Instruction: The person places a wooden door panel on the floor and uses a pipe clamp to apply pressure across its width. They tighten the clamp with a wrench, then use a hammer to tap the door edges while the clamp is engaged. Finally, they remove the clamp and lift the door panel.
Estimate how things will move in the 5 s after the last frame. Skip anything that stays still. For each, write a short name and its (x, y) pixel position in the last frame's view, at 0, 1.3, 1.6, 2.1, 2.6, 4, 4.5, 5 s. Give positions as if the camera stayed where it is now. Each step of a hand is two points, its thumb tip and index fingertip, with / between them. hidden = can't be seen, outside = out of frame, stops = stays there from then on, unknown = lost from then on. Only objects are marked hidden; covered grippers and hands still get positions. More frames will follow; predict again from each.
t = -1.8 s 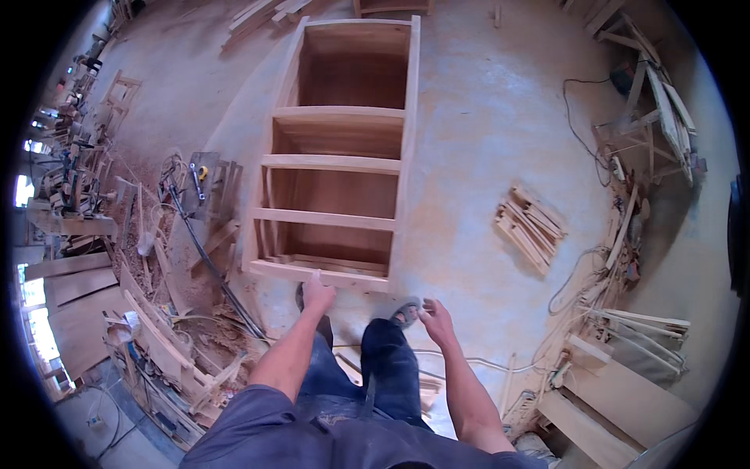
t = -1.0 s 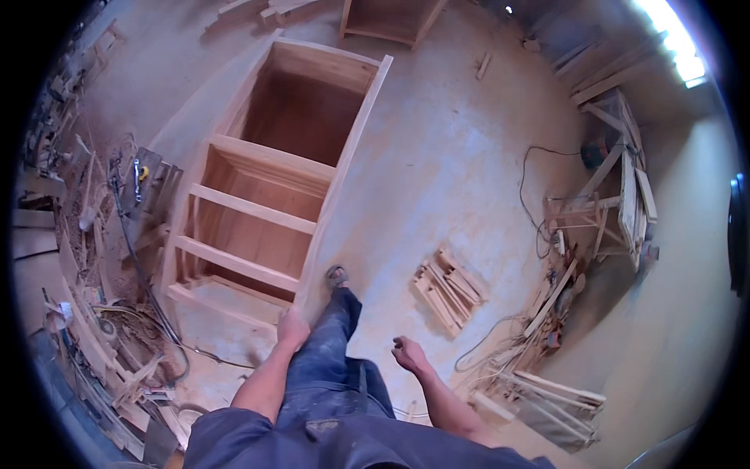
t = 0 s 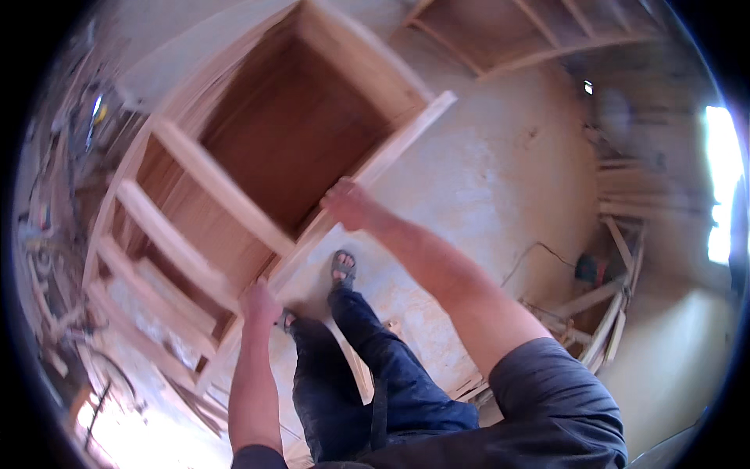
light wooden cabinet with panelled sides: (240, 188) (226, 260) (238, 207) (238, 153) (221, 137) (337, 117) (337, 83) (316, 107)
left hand: (271, 302)/(266, 292) (144, 248)/(134, 238) (110, 176)/(113, 191) (108, 154)/(109, 173) (113, 203)/(117, 220) (424, 185)/(401, 166) (429, 89)/(410, 86) (434, 124)/(424, 127)
right hand: (344, 216)/(334, 207) (344, 108)/(350, 56) (390, 218)/(387, 228) (359, 195)/(356, 211) (351, 186)/(369, 196) (548, 279)/(543, 272) (593, 205)/(586, 201) (594, 150)/(587, 147)

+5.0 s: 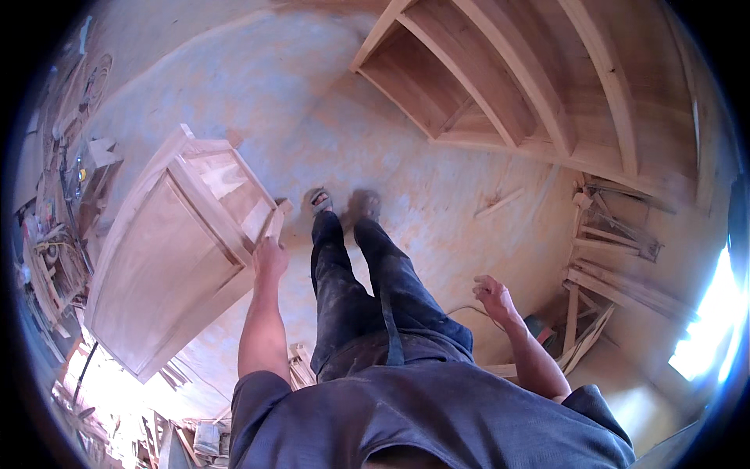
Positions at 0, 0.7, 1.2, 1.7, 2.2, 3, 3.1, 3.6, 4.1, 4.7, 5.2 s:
light wooden cabinet with panelled sides: (182, 246) (169, 258) (146, 281) (160, 288) (150, 302) stops
silver pipe clamp: hidden hidden (73, 230) (73, 230) (73, 230) (73, 230) (70, 222) (76, 221) (77, 242) (77, 284) (107, 325)
left hand: (279, 245)/(276, 243) (299, 301)/(283, 295) (195, 233)/(204, 232) (169, 202)/(171, 210) (192, 207)/(201, 217) (78, 257)/(86, 259) (76, 261)/(84, 263) (89, 259)/(97, 259) (76, 229)/(77, 225) (60, 265)/(62, 266) (73, 312)/(78, 313)
right hand: (478, 291)/(476, 281) (496, 198)/(491, 190) (408, 63)/(406, 60) outside (80, 92)/(80, 95) (69, 149)/(66, 151) (67, 155)/(63, 160) (71, 154)/(71, 155) (60, 194)/(58, 197) (58, 208)/(63, 207) (60, 258)/(66, 262)

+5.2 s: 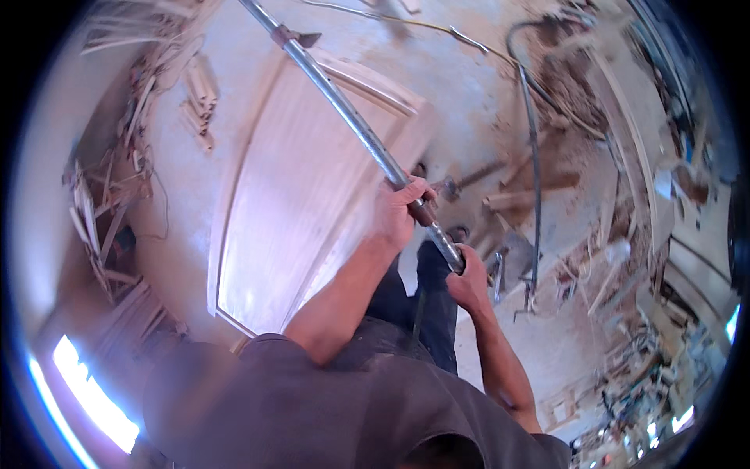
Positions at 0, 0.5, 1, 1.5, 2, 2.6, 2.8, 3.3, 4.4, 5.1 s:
silver pipe clamp: (357, 127) (315, 97) (327, 89) (347, 106) (347, 109) (351, 109) (347, 111) (344, 110) (343, 94) (357, 107)
left hand: (420, 183)/(410, 174) (363, 112)/(350, 107) (413, 142)/(400, 137) (414, 129)/(426, 129) (422, 128)/(426, 139) (415, 130)/(426, 144) (414, 128)/(426, 139) (422, 131)/(436, 137) (343, 79)/(311, 86) (343, 76)/(318, 83)
right hand: (457, 272)/(457, 248) (433, 189)/(425, 172) (445, 195)/(443, 175) (455, 172)/(454, 157) (463, 161)/(477, 153) (492, 215)/(489, 216) (510, 184)/(517, 162) (449, 191)/(460, 163) (471, 172)/(476, 149) (499, 203)/(508, 191)

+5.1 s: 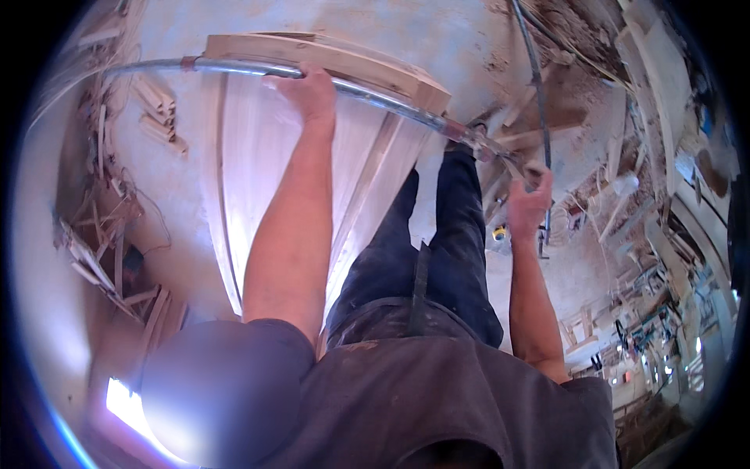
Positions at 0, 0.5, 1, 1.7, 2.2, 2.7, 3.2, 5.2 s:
silver pipe clamp: (334, 84) (325, 83) (333, 91) (319, 83) (327, 82) (333, 86) (333, 84) (394, 107)
left hand: (309, 62)/(279, 76) (309, 62)/(270, 75) (301, 68)/(260, 84) (297, 65)/(263, 81) (310, 61)/(264, 75) (304, 62)/(277, 76) (305, 64)/(287, 79) (427, 121)/(437, 109)
right hand: (515, 181)/(525, 166) (517, 182)/(520, 171) (492, 168)/(508, 153) (501, 160)/(500, 149) (515, 151)/(512, 159) (493, 149)/(494, 148) (492, 152)/(500, 147) (509, 164)/(523, 151)

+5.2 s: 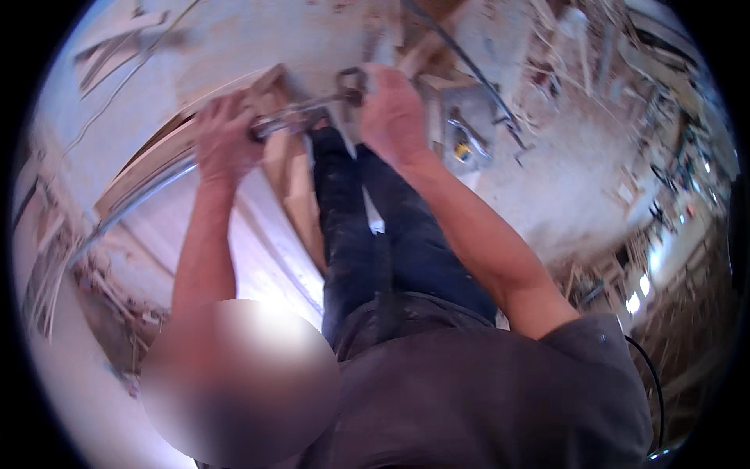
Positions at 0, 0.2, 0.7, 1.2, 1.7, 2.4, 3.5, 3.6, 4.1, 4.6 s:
silver pipe clamp: (205, 158) (213, 147) (204, 144) (197, 161) (204, 158) (173, 171) (167, 174) (163, 177) (173, 169) (175, 175)
chrome ratchet wrench: (469, 132) (469, 132) (469, 132) (474, 128) (366, 131) (364, 119) (369, 140) (369, 154) stops
left hand: (257, 130)/(256, 113) (253, 126)/(254, 112) (248, 129)/(246, 97) (245, 139)/(251, 100) (254, 138)/(255, 92) (285, 136)/(270, 88) (285, 134)/(261, 79) (285, 134)/(260, 80) (235, 114)/(205, 92) (199, 120)/(195, 100)
right hand: (365, 98)/(367, 72) (341, 116)/(338, 92) (457, 142)/(462, 132) (479, 150)/(479, 150) (383, 160)/(385, 162) (442, 84)/(462, 54) (372, 141)/(365, 179) (386, 161)/(375, 202) (387, 187)/(378, 194) (389, 192)/(382, 211)

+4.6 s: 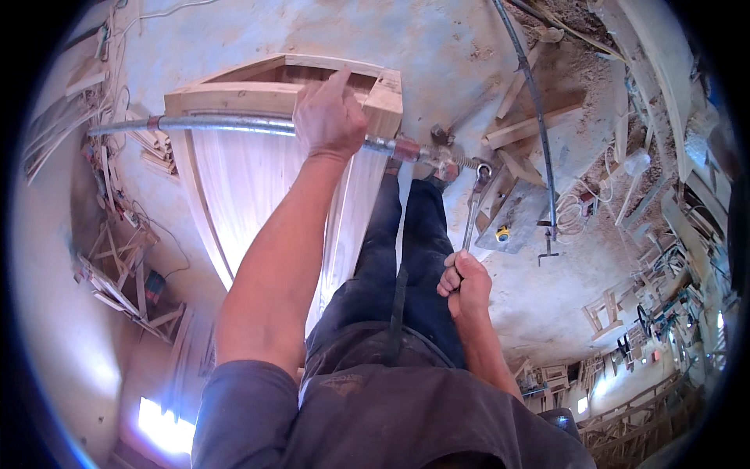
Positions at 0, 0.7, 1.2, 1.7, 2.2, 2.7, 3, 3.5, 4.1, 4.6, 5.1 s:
silver pipe clamp: (293, 129) (315, 129) (310, 127) (304, 128) (305, 118) (301, 137) (310, 152) (348, 145) (282, 124) stops
chrome ratchet wrench: (472, 217) (479, 230) (497, 212) (520, 207) (509, 207) (516, 211) hidden hidden hidden hidden hidden
wooden-handled hammer: (469, 119) (469, 119) (469, 119) (469, 119) (469, 119) (469, 119) (472, 117) (469, 147) (513, 123) (437, 91) (437, 92)
left hand: (348, 95)/(352, 72) (353, 96)/(375, 77) (360, 106)/(378, 85) (362, 101)/(376, 81) (331, 86)/(340, 65) (306, 101)/(322, 78) (323, 109)/(332, 77) (339, 107)/(353, 85) (299, 79)/(302, 60) stops
right hand: (465, 252)/(452, 263) (469, 265)/(505, 251) (520, 272)/(510, 267) (550, 208)/(555, 204) (486, 231)/(481, 231) (523, 218)/(528, 210) (466, 136)/(465, 125) (472, 155)/(479, 148) (495, 132)/(502, 132) (450, 120)/(452, 111) (458, 121)/(461, 111)

